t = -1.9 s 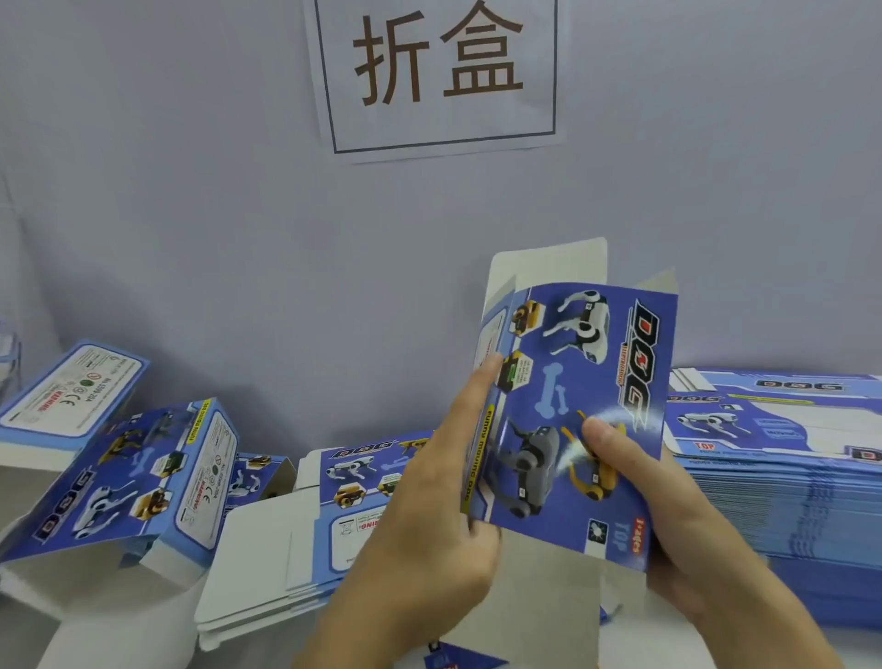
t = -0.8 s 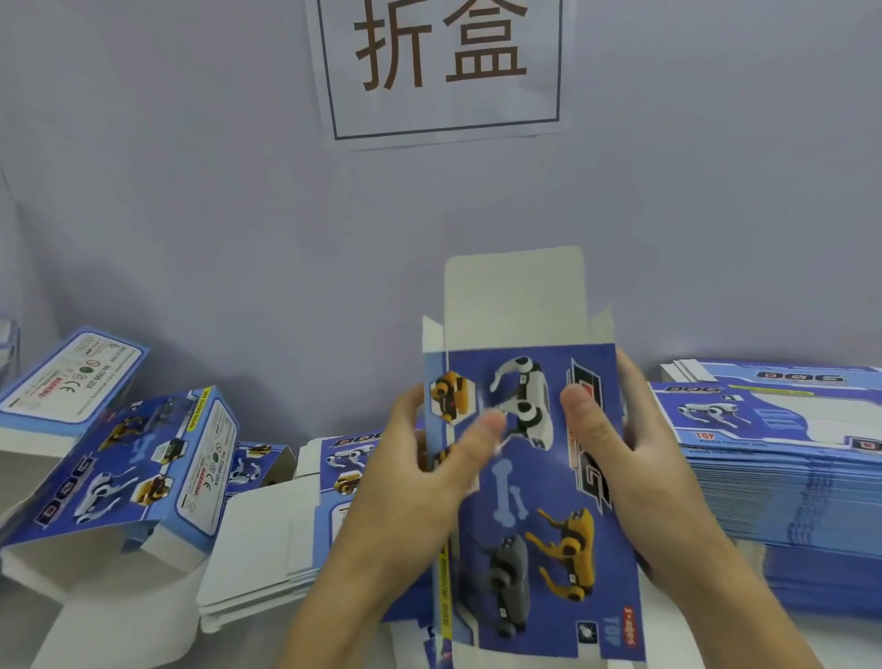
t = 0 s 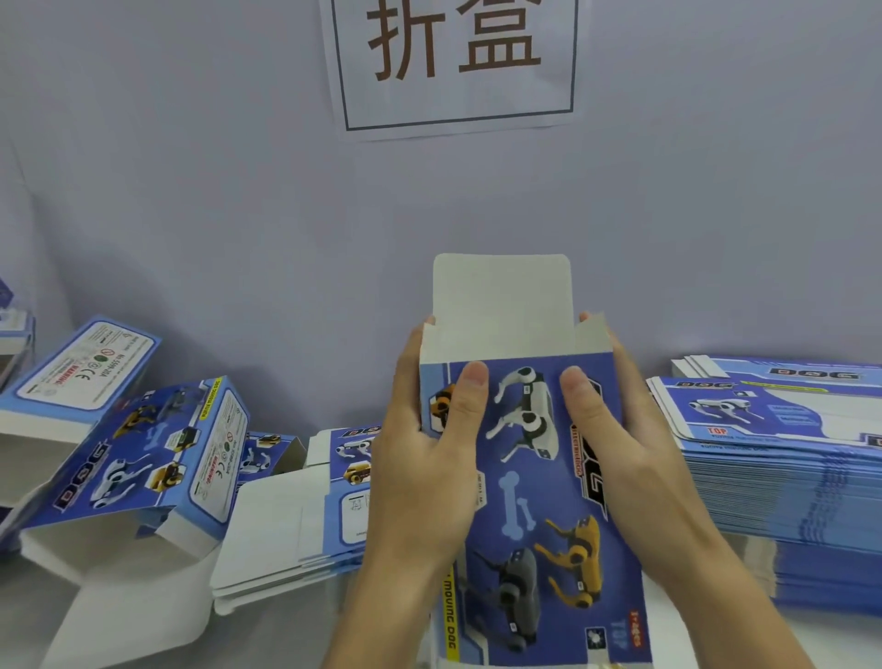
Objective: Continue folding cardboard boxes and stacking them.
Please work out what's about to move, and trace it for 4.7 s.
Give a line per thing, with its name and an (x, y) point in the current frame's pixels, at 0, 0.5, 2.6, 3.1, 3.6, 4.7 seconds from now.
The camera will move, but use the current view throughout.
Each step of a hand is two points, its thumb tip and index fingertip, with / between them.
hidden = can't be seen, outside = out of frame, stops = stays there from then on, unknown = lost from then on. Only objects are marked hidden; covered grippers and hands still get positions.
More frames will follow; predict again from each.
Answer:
blue robot dog cardboard box: (531, 503) (531, 522) hidden (567, 571) (615, 598) (585, 553)
left hand: (480, 366)/(455, 315) (442, 341)/(458, 400) unknown
right hand: (569, 368)/(579, 303) (592, 334)/(535, 380) unknown

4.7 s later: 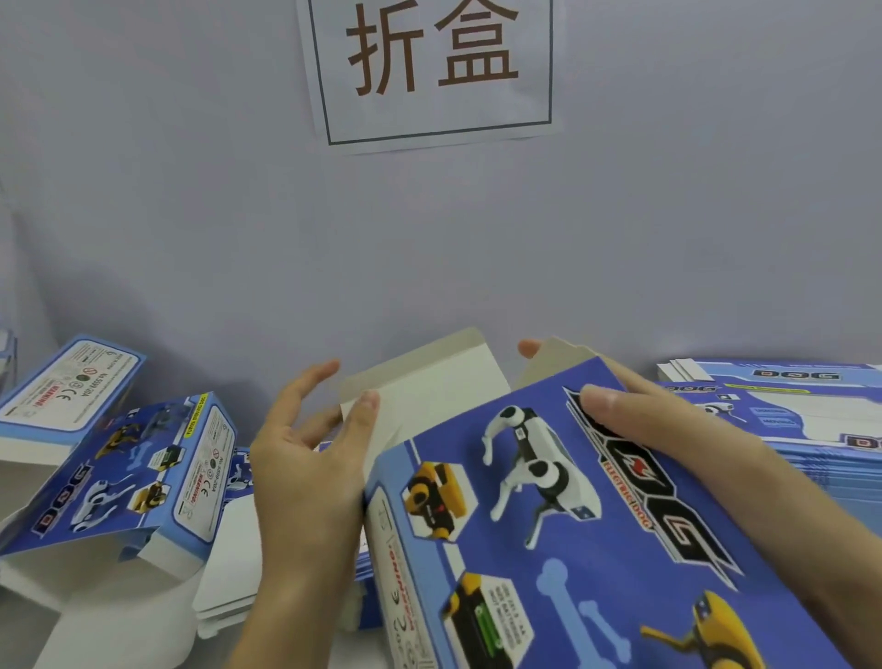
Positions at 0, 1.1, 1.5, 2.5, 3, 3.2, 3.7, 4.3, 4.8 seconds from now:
blue robot dog cardboard box: (565, 566) (503, 528) (503, 556) (495, 550) (486, 550) (488, 543) (490, 537) (485, 549) (492, 544)
left hand: (362, 386)/(338, 357) (383, 323)/(429, 386) (382, 391)/(399, 371) (407, 384)/(432, 377) (428, 377)/(437, 378) (416, 383)/(433, 378) (428, 376)/(436, 371) (439, 385)/(449, 409) (461, 395)/(459, 401)
right hand: (563, 414)/(545, 403) (580, 334)/(507, 378) (560, 367)/(549, 306) (546, 386)/(528, 391) (560, 379)/(527, 373) (554, 367)/(522, 373) (554, 361)/(544, 366) (548, 382)/(529, 412) (556, 390)/(525, 396)

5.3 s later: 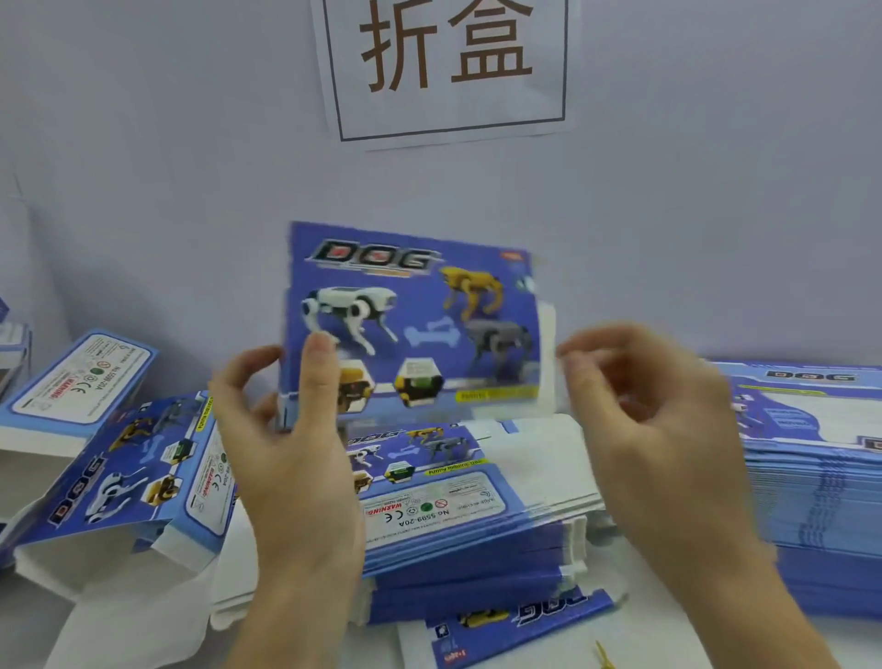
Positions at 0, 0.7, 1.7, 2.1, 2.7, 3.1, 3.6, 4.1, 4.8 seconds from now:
blue robot dog cardboard box: (413, 324) (513, 414) (471, 545) (473, 559) (482, 585) (479, 585) (502, 580) (499, 617) outside
left hand: (306, 331)/(277, 343) (416, 400)/(392, 374) (444, 400)/(424, 347) (454, 383)/(457, 381) (426, 416)/(434, 390) (402, 414)/(440, 429) (402, 369)/(435, 350) (400, 428)/(422, 432) (462, 447)/(458, 419)
right hand: (565, 348)/(553, 365) (551, 411)/(584, 349) (520, 417)/(535, 366) (540, 408)/(529, 348) (559, 421)/(543, 400) (588, 417)/(544, 421) (543, 396)/(566, 325) (516, 442)/(483, 452) (524, 450)/(516, 418)

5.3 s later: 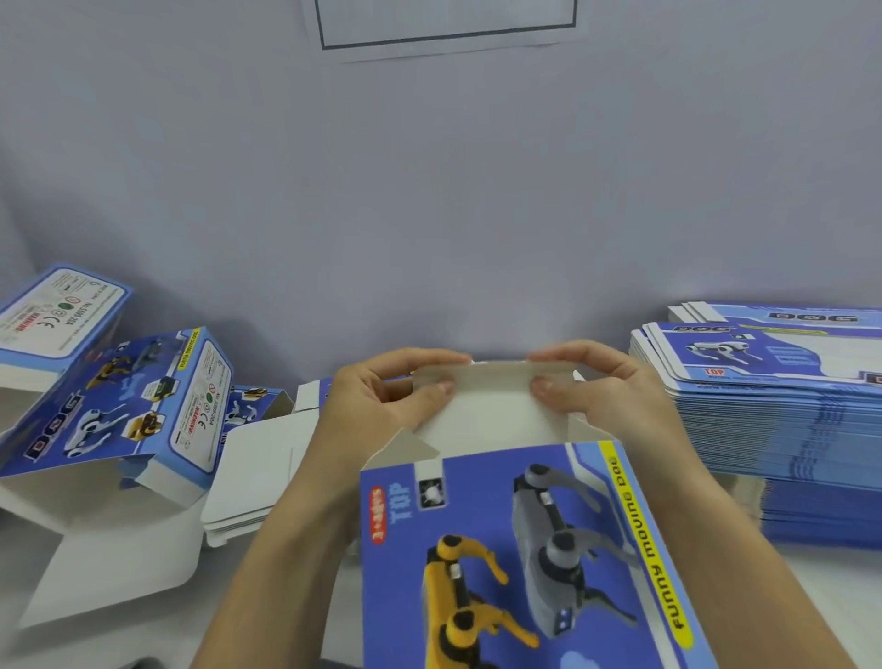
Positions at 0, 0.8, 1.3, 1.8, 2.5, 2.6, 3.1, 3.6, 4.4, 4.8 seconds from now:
blue robot dog cardboard box: (517, 586) (150, 222) (53, 265) stops
blue robot dog cardboard box: (276, 452) (276, 452) (418, 420) (449, 285) (548, 335) (523, 321) (444, 300) (450, 292) (494, 266) (552, 277)
left hand: (448, 372)/(465, 357) (269, 282)/(282, 289) (461, 466)/(441, 414) (461, 338)/(453, 297) (505, 463)/(524, 316) (508, 438)/(508, 301) (466, 389)/(403, 284) (408, 363)/(362, 327) (478, 356)/(449, 266) (488, 351)/(499, 286)
right hand: (527, 386)/(526, 363) (710, 364)/(711, 317) (542, 413)/(517, 416) (515, 350)/(506, 310) (578, 296)/(530, 294) (603, 314)/(508, 309) (517, 445)/(481, 270) (531, 403)/(546, 248) (651, 267)/(532, 308) (591, 299)/(575, 288)

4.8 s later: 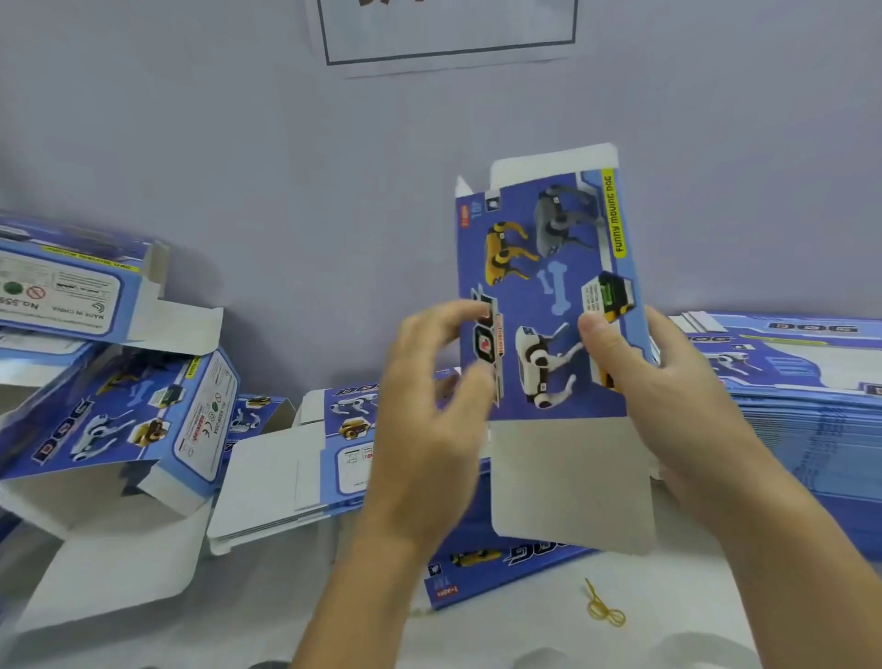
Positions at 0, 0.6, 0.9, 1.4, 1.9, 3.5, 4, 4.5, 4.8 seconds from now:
blue robot dog cardboard box: (551, 297) (541, 397) (518, 451) (523, 460) (488, 460) (521, 462) (478, 542) (451, 592) (458, 593)
left hand: (489, 364)/(500, 299) (515, 343)/(487, 318) (477, 318)/(452, 291) (485, 316)/(409, 247) (447, 275)/(425, 242) (346, 291)/(385, 213) unknown
right hand: (591, 312)/(576, 301) (597, 307)/(558, 284) (564, 334)/(580, 260) (591, 302)/(585, 292) (543, 309)/(546, 243) (575, 286)/(620, 181) unknown

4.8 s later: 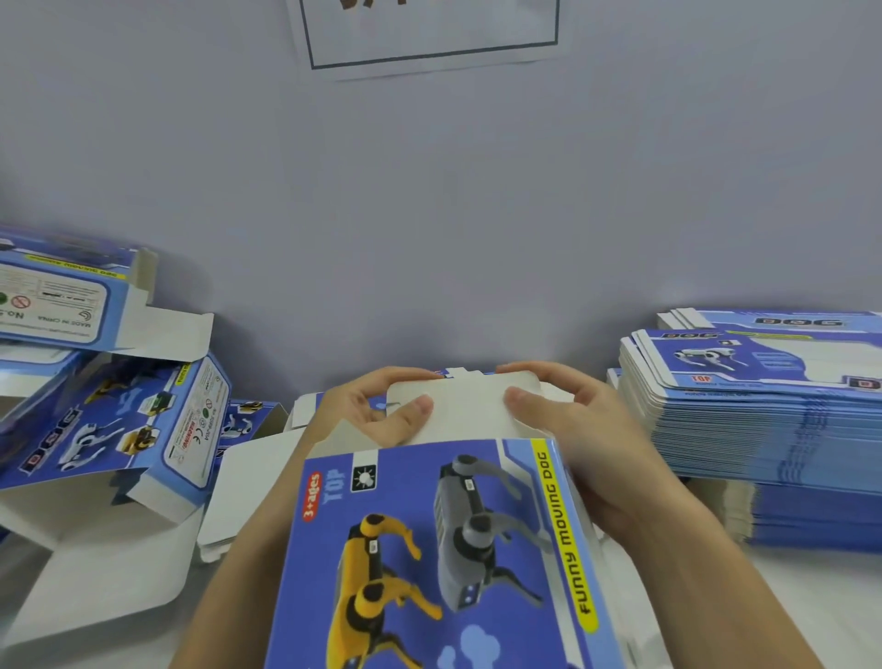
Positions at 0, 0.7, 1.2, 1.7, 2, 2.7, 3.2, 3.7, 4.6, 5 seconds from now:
blue robot dog cardboard box: (448, 593) (468, 516) (501, 448) (499, 436) (495, 459) (489, 475) (486, 459) (476, 460) stops
left hand: (430, 400)/(437, 380) (449, 385)/(452, 412) (421, 276)/(395, 223) (455, 276)/(446, 257) (407, 273)/(411, 343) (404, 320)/(432, 278) (406, 291)/(419, 288) (406, 326)/(447, 315) (434, 310)/(440, 326) (453, 330)/(431, 332)
right hand: (505, 390)/(497, 379) (600, 339)/(609, 317) (538, 255)/(551, 230) (557, 265)/(524, 266) (569, 266)/(527, 317) (574, 322)/(536, 289) (550, 297)/(526, 279) (552, 325)/(539, 312) (536, 334)/(532, 330) (532, 316)/(522, 316)

